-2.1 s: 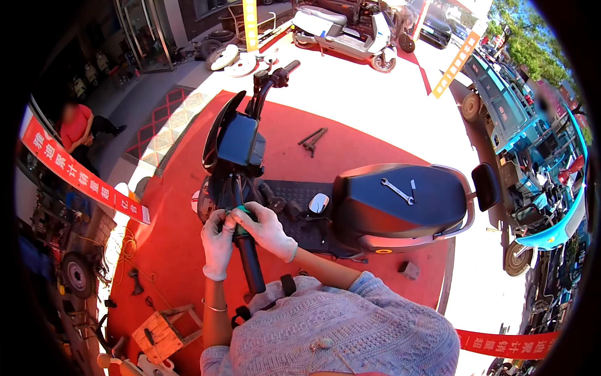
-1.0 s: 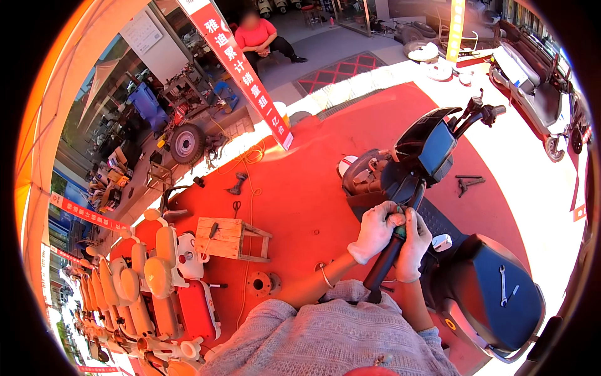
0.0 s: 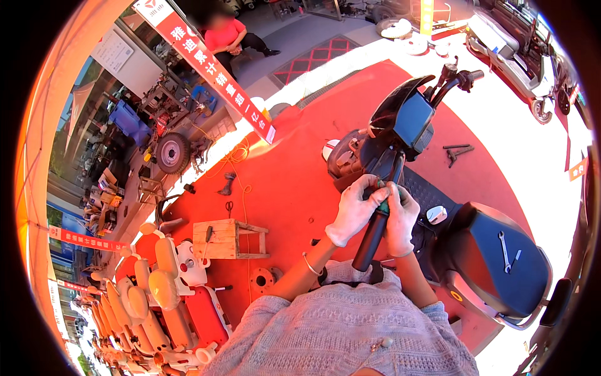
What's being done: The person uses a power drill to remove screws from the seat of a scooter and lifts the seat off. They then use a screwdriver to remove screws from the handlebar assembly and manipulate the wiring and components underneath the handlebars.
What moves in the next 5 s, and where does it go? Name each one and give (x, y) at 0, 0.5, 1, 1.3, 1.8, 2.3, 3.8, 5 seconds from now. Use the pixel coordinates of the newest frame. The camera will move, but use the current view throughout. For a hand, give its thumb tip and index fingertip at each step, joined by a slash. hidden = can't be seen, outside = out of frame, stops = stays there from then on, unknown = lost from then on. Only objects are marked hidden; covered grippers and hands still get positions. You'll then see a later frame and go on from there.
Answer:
green tape strip: (383, 203) (384, 203) (383, 200) (381, 191) (378, 195) hidden (388, 201) (388, 201)
left hand: (385, 189)/(379, 186) (382, 189)/(375, 186) (376, 180)/(373, 183) (370, 175)/(368, 177) (367, 181)/(362, 183) (379, 203)/(371, 199) (284, 203)/(290, 211) (382, 214)/(371, 206)
right hand: (391, 186)/(383, 185) (392, 186)/(383, 187) (389, 187)/(385, 183) (386, 185)/(379, 182) (389, 187)/(390, 190) (387, 171)/(383, 173) (409, 196)/(413, 187) (513, 255)/(515, 258)

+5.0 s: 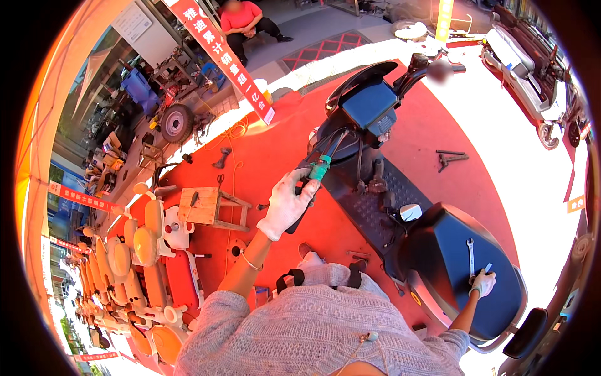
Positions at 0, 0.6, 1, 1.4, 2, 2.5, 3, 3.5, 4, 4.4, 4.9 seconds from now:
small metal utility blade: (487, 269) (493, 266) (440, 211) (363, 186) (326, 147) (325, 148) (328, 156) (330, 160) (326, 157) (353, 141) (338, 151)
left hand: (317, 182)/(312, 175) (328, 173)/(313, 164) (321, 159)/(317, 152) (324, 191)/(308, 166) (313, 209)/(305, 200) (313, 212)/(303, 210) (315, 214)/(304, 210) (316, 215)/(304, 210) (316, 214)/(303, 210) (317, 170)/(322, 151) (315, 154)/(314, 156)
right hand: (485, 270)/(487, 274) (491, 268)/(490, 270) (438, 220)/(434, 218) (371, 195)/(366, 187) (340, 153)/(339, 161) (335, 156)/(336, 164) (338, 164)/(338, 171) (338, 170)/(337, 180) (335, 169)/(335, 179) (362, 153)/(356, 163) (346, 164)/(341, 172)

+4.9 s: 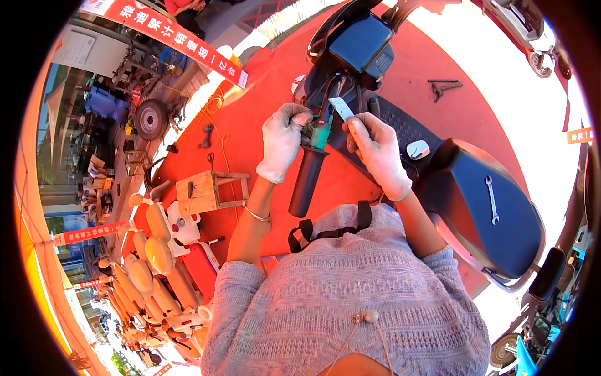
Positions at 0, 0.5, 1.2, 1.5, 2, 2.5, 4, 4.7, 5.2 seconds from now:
small metal utility blade: (343, 110) (340, 120) (346, 126) (349, 129) (322, 123) (324, 127) (348, 129) (289, 175) (347, 121)
green tape strip: (320, 134) (322, 136) (346, 138) (309, 129) (321, 151) (334, 155) (238, 197) hidden hidden
black scooter handlebar with display: (361, 43) (361, 43) (361, 43) (361, 43) (361, 43) (361, 43) (348, 51) (337, 57) (356, 46)
left hand: (309, 116)/(309, 117) (333, 98)/(343, 110) (331, 143)/(335, 131) (321, 137)/(318, 138) (322, 161)/(325, 149) (331, 171)/(336, 161) (240, 197)/(243, 195) (195, 192)/(211, 182) (329, 139)/(303, 128)
right hand: (352, 121)/(348, 131) (339, 128)/(335, 126) (360, 131)/(362, 135) (356, 140)/(345, 144) (337, 129)/(332, 136) (335, 131)/(336, 140) (327, 152)/(329, 150) (277, 190)/(288, 192) (347, 144)/(344, 145)

